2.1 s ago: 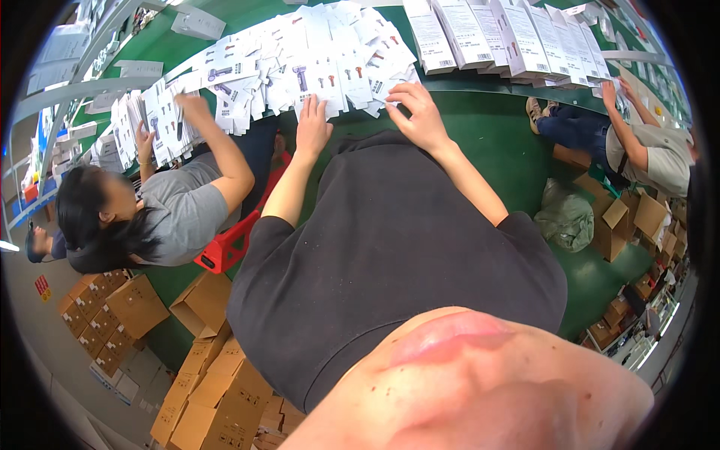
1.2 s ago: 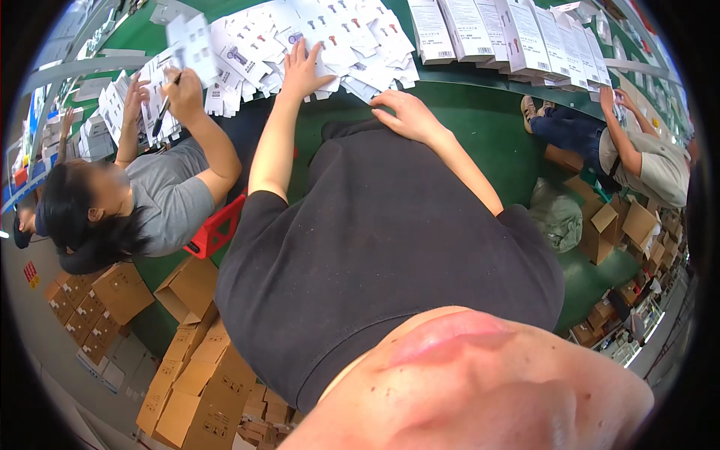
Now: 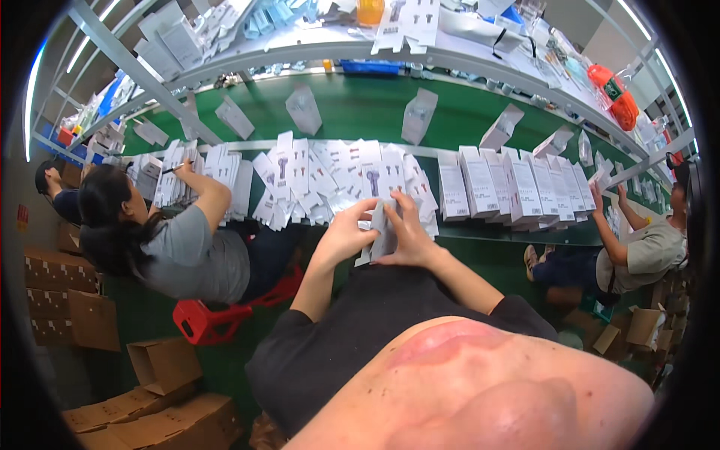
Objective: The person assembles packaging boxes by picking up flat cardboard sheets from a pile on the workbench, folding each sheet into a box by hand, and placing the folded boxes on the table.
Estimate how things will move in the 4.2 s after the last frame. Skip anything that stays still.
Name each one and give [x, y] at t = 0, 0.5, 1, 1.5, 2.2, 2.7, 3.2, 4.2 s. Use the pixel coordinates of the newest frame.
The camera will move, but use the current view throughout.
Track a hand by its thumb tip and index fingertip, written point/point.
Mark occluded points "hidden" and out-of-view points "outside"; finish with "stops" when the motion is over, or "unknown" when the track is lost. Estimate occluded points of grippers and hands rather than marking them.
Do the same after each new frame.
white printed cardboard box: [380, 229] [396, 200] [401, 214] [377, 229] [385, 234] [411, 223] [438, 206] [458, 178]
white printed cardboard box: [378, 173] [378, 173] [378, 173] [378, 173] [378, 173] [378, 173] [397, 193] [405, 205]
left hand: [374, 234]/[377, 203] [401, 234]/[391, 181] [399, 210]/[403, 187] [384, 255]/[373, 207] [382, 228]/[392, 209] [400, 228]/[406, 220] [389, 206]/[385, 178] [377, 227]/[388, 203]
right hand: [378, 260]/[386, 204] [400, 219]/[420, 176] [408, 214]/[410, 195] [382, 231]/[392, 209] [394, 233]/[396, 214] [415, 224]/[415, 204] [424, 220]/[435, 201] [393, 231]/[411, 190]

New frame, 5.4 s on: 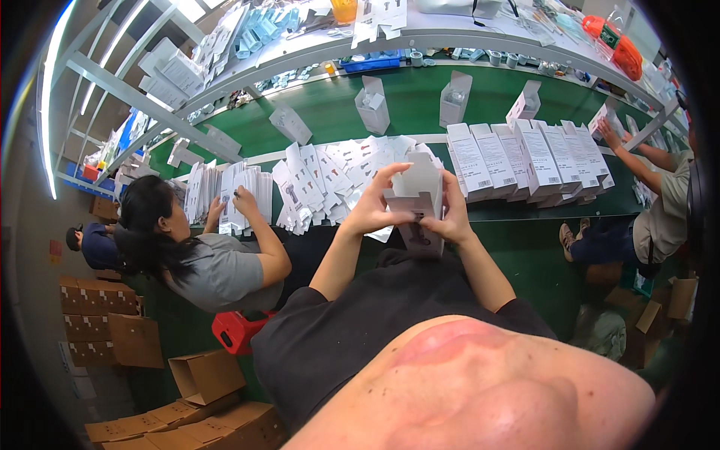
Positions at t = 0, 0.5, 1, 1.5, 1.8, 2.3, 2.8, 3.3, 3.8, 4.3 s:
white printed cardboard box: [419, 202] [420, 190] [437, 187] [429, 165] [433, 154] [461, 153] [493, 157] stops
white printed cardboard box: hidden hidden hidden [386, 190] [388, 187] [388, 186] [385, 176] [437, 175] [434, 180] [424, 189]
left hand: [411, 221]/[406, 167] [412, 182]/[414, 164] [425, 203]/[425, 185] [382, 219]/[375, 186] [376, 249]/[377, 211] [374, 237]/[378, 215] [371, 221]/[375, 205] [399, 214]/[414, 205] [406, 203]/[409, 178] [401, 211]/[399, 186]
right hand: [418, 221]/[432, 172] [430, 183]/[425, 170] [433, 192]/[432, 172] [417, 204]/[418, 184] [430, 191]/[430, 169] [455, 179]/[457, 162] [486, 180]/[490, 162] [445, 163]/[446, 156] [425, 204]/[427, 166] [423, 220]/[420, 167]

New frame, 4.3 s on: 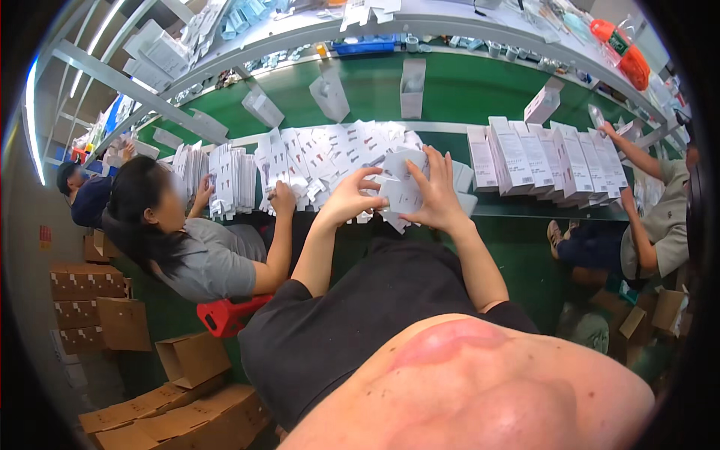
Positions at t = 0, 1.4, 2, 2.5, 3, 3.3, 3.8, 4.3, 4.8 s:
white printed cardboard box: [409, 183] [433, 188] [425, 192] [481, 163] stops
white printed cardboard box: hidden hidden hidden [387, 155] [416, 156] [389, 177] [400, 171] [389, 182] [415, 190]
left hand: [384, 204]/[383, 176] [421, 192]/[427, 180] [423, 227]/[418, 184] [393, 170]/[378, 147] [393, 177]/[396, 166] [372, 183]/[378, 170] [375, 182]/[380, 161] [369, 176]/[363, 162] [392, 189]/[399, 152]
right hand: [406, 214]/[407, 160] [436, 187]/[434, 164] [424, 197]/[431, 176] [453, 189]/[469, 173] [397, 164]/[417, 143] [398, 181]/[399, 164] [382, 197]/[425, 137] [396, 212]/[405, 163] [431, 177]/[426, 155]

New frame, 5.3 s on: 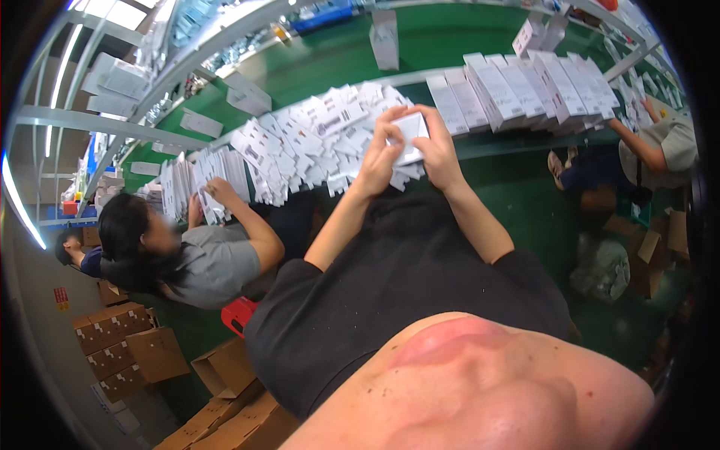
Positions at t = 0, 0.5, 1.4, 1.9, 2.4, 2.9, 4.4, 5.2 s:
white printed cardboard box: [408, 136] [414, 154] [470, 96] [463, 95] stops
white printed cardboard box: hidden hidden [360, 120] [396, 115] [374, 137] [399, 140] [403, 145] [438, 104]
white printed cardboard box: hidden hidden hidden hidden [286, 148] [286, 148] [286, 148] [294, 134]
left hand: [397, 147]/[402, 139] [418, 174]/[398, 127] [371, 119]/[340, 105] [368, 128]/[370, 114] [359, 142]/[342, 116] [396, 133]/[389, 107] [407, 160]/[389, 120] [306, 157]/[294, 150]
right hand: [417, 136]/[412, 111] [423, 153]/[415, 133] [460, 124]/[462, 105] [379, 146]/[414, 80] [380, 167]/[379, 117] [409, 131]/[399, 107] [417, 137]/[407, 117] [417, 146]/[421, 128]

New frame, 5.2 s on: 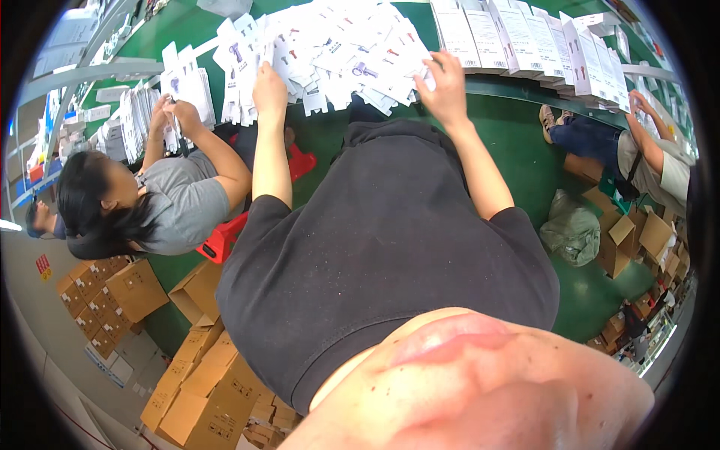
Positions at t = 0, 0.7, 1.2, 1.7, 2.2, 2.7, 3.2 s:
white printed cardboard box: [449, 36] [466, 35] stops
white printed cardboard box: [268, 47] [416, 51] [434, 42] [405, 45] [389, 71] [425, 92] [430, 91]
left hand: [280, 73]/[267, 65] [385, 80]/[361, 41] [379, 66]/[374, 41] [368, 86]/[370, 55] [357, 71]/[342, 32] [392, 70]/[392, 30] [408, 95]/[413, 85]
right hand: [416, 77]/[425, 58] [423, 41]/[406, 39] [431, 51]/[418, 51] [377, 107]/[386, 21] [383, 102]/[413, 29] [427, 81]/[426, 51] [444, 83]/[431, 53]

